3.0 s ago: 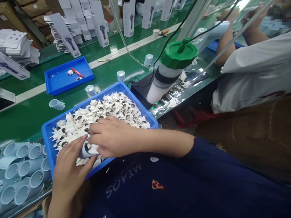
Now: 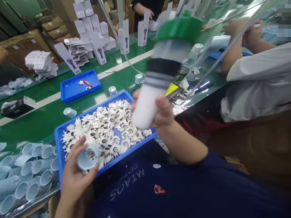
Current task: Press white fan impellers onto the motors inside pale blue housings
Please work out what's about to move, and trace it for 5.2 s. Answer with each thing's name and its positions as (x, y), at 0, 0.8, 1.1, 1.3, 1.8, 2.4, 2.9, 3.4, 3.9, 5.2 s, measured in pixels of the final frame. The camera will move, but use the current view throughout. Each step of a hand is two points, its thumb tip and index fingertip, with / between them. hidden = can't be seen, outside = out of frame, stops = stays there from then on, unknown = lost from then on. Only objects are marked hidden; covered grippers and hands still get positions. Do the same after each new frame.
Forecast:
green-capped dispenser bottle: (161, 74) (102, 97) (117, 89) (170, 83) (158, 89) stops
pale blue fan housing: hidden (114, 157) (113, 157) (65, 157) (66, 157) (66, 157) (95, 156) (94, 158) (95, 156) (96, 158)
white fan impeller: hidden hidden hidden hidden hidden hidden (105, 145) (101, 141) (102, 146) (98, 157)
right hand: (154, 97)/(140, 92) (96, 130)/(96, 110) (122, 107)/(114, 99) (160, 94)/(165, 85) (120, 131)/(118, 133) (121, 127)/(120, 127) (106, 146)/(104, 139) (103, 142)/(100, 138) (102, 150)/(100, 142) (97, 162)/(92, 156)

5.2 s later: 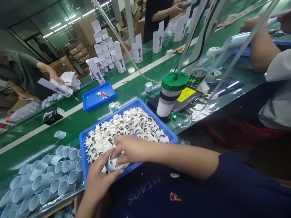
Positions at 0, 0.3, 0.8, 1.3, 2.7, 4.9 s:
green-capped dispenser bottle: (170, 95) (170, 95) (170, 95) (170, 95) (183, 83) (177, 92)
pale blue fan housing: (115, 162) (108, 152) (112, 146) (116, 122) (87, 127) (87, 127)
white fan impeller: (116, 162) (109, 152) (113, 146) (116, 122) hidden hidden
left hand: (121, 167)/(115, 151) (114, 156)/(107, 143) (116, 149)/(112, 134) (118, 127)/(115, 115) (116, 158)/(111, 143) unknown
right hand: (116, 166)/(111, 160) (109, 157)/(111, 153) (121, 165)/(114, 143) (146, 141)/(142, 139) (183, 96)/(162, 90) (136, 152)/(137, 158)

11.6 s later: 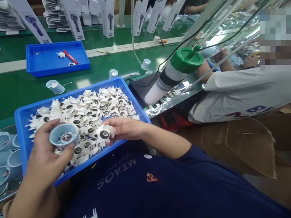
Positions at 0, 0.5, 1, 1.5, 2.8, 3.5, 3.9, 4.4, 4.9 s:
pale blue fan housing: (64, 136) (85, 146) (74, 131) (83, 129) (61, 132) (61, 131) (48, 142) (80, 145) (86, 142)
white fan impeller: (105, 134) (100, 136) (97, 106) (43, 54) stops
white fan impeller: hidden hidden hidden hidden hidden hidden hidden (94, 129) (89, 140)
left hand: (73, 139)/(59, 119) (91, 149)/(85, 132) (81, 131)/(72, 120) (83, 133)/(79, 120) (69, 131)/(54, 121) (69, 132)/(53, 120) (61, 145)/(37, 128) (91, 145)/(80, 130) (92, 143)/(87, 128)
right hand: (110, 131)/(102, 128) (106, 133)/(97, 129) (94, 105)/(91, 100) outside/(24, 10) (106, 125)/(98, 122) (111, 125)/(110, 127) (117, 119)/(113, 121) (95, 130)/(89, 125) (91, 143)/(87, 136)

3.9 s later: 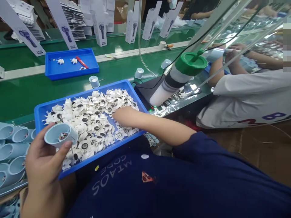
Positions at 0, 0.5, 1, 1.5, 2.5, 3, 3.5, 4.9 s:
green-capped dispenser bottle: (176, 79) (176, 79) (176, 79) (176, 79) (176, 79) (170, 84) (178, 79) (187, 63)
pale blue fan housing: (61, 136) (88, 141) (93, 139) (66, 107) (47, 89) stops
pale blue fan housing: hidden hidden hidden hidden hidden hidden outside (99, 141)
white fan impeller: hidden (102, 126) (97, 136) (67, 105) hidden hidden hidden hidden
left hand: (72, 139)/(53, 122) (98, 141)/(89, 127) (100, 139)/(96, 125) (75, 111)/(65, 97) (41, 139)/(35, 132) (38, 143)/(34, 135) outside (110, 143)/(98, 124)
right hand: (123, 119)/(119, 121) (104, 127)/(98, 122) (98, 139)/(95, 132) (111, 130)/(105, 128) (169, 87)/(173, 85) (153, 95)/(168, 80) (160, 90)/(167, 78) (182, 63)/(143, 68)

